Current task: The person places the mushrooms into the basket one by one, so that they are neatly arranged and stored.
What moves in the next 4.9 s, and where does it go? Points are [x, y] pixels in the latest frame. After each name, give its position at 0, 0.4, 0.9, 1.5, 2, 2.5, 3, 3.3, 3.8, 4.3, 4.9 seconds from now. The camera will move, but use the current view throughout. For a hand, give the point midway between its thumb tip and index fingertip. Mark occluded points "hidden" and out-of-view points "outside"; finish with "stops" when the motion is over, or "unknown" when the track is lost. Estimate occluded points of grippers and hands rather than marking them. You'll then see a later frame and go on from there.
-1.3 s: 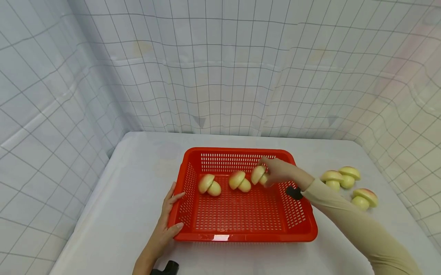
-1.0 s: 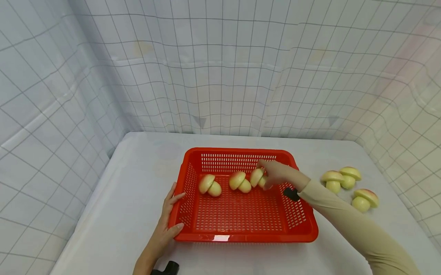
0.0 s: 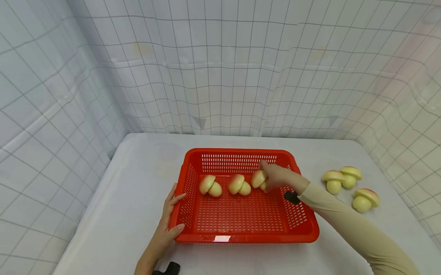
right hand: [254, 180] [254, 180] [261, 173] [313, 166] [368, 183] [373, 195] [368, 195] [366, 195] [366, 196] [365, 196] [369, 195]

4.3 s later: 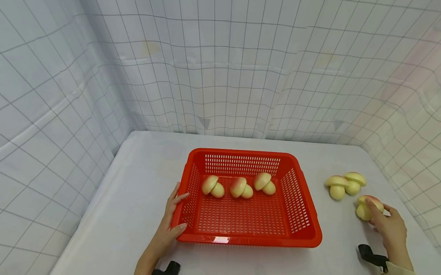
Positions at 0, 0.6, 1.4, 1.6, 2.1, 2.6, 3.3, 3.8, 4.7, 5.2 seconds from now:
yellow toy mushroom with pink-tinged cap: [368, 207] [372, 206] [372, 194] [369, 192] [353, 187] [332, 180] [294, 176] [272, 180] [232, 194] [221, 203]
right hand: [370, 203] [375, 202] [373, 191] [368, 188] [352, 182] [326, 176] [285, 173] [263, 178] [220, 193] [209, 201]

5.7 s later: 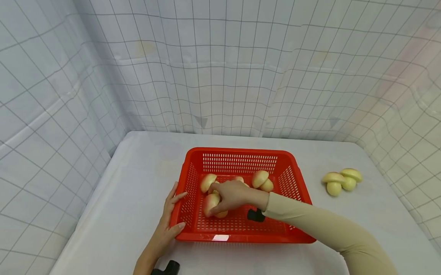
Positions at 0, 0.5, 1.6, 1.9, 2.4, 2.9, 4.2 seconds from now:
right hand: [203, 204] [202, 207] [245, 174] [298, 150] [335, 161] [330, 171] [325, 173]

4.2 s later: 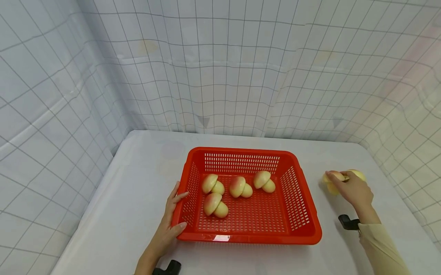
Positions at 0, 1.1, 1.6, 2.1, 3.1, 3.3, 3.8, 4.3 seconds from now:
yellow toy mushroom with pink-tinged cap: [334, 181] [325, 173] [308, 176] [285, 186] [251, 204] [248, 206] [244, 210] [242, 210]
right hand: [328, 174] [319, 166] [299, 170] [271, 182] [239, 202] [235, 205] [232, 209] [230, 209]

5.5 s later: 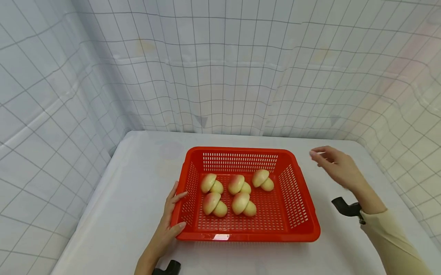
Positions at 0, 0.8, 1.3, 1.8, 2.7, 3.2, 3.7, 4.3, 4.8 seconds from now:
yellow toy mushroom with pink-tinged cap: [351, 176] [351, 176] [349, 176] [350, 177] [351, 178] [351, 174] [348, 168] [333, 163] [314, 167]
right hand: [304, 154] [357, 167] [351, 170] [350, 174] [349, 173] [350, 171] [347, 164] [329, 159] [307, 163]

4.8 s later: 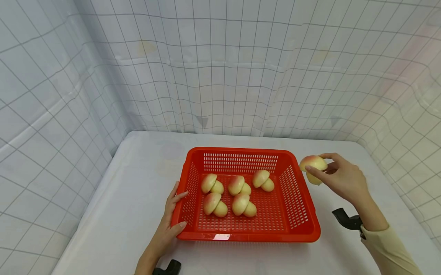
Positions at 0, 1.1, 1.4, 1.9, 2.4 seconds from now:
yellow toy mushroom with pink-tinged cap: [314, 168] [278, 190] [275, 195] [272, 199] [271, 202]
right hand: [308, 164] [268, 189] [263, 193] [260, 198] [260, 202]

